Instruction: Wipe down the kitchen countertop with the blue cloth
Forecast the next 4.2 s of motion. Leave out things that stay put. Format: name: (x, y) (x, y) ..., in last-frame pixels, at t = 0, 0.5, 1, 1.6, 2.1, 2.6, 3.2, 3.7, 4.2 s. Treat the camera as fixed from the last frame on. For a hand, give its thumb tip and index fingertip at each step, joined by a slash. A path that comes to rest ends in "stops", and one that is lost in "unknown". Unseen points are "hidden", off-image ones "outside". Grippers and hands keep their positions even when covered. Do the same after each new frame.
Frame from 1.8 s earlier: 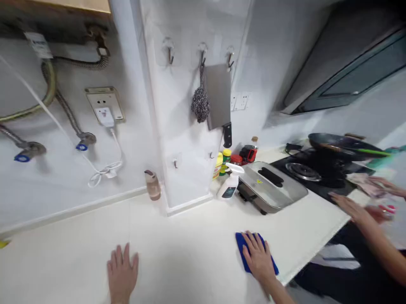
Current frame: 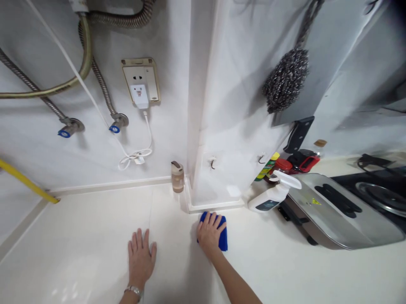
blue cloth: (213, 231) (198, 267) (209, 281) (295, 294) (267, 246) (198, 259) (198, 278) (200, 294) (193, 292)
left hand: (154, 244)/(148, 231) (152, 245)/(147, 232) (162, 249)/(158, 235) (166, 254)/(161, 237) outside/(147, 282) outside (214, 282)/(206, 260) outside/(216, 292) (205, 287)/(195, 267)
right hand: (202, 224)/(209, 213) (183, 269)/(184, 246) (199, 291)/(194, 267) (281, 298)/(280, 275) (253, 239)/(259, 230) (186, 267)/(187, 247) outside outside/(280, 302) outside/(278, 300)

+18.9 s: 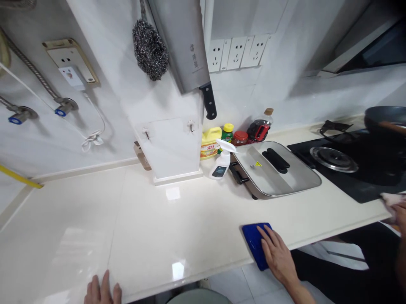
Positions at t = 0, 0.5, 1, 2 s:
blue cloth: (259, 244) (228, 236) (214, 236) (182, 234)
right hand: (260, 243)/(257, 227) (226, 236)/(225, 221) unknown

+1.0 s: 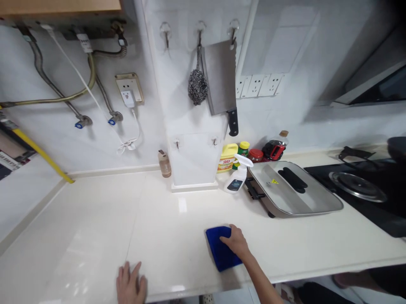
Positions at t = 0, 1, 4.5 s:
blue cloth: (231, 249) (199, 240) outside
left hand: (139, 278)/(139, 266) (182, 258)/(189, 249) outside

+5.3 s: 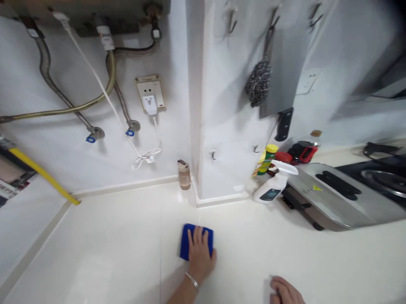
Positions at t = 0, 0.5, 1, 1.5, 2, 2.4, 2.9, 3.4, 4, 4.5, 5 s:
blue cloth: (197, 243) (237, 295) (151, 291) (215, 278) (221, 230) (198, 226) (192, 228) (225, 253) (239, 250) (249, 214) (233, 216)
left hand: (212, 252)/(208, 234) outside/(260, 301) (170, 289)/(164, 269) (232, 292)/(228, 265) (240, 240)/(233, 223) (211, 229)/(207, 216) (188, 231)/(186, 220) (224, 268)/(220, 246) (171, 254)/(174, 248) unknown

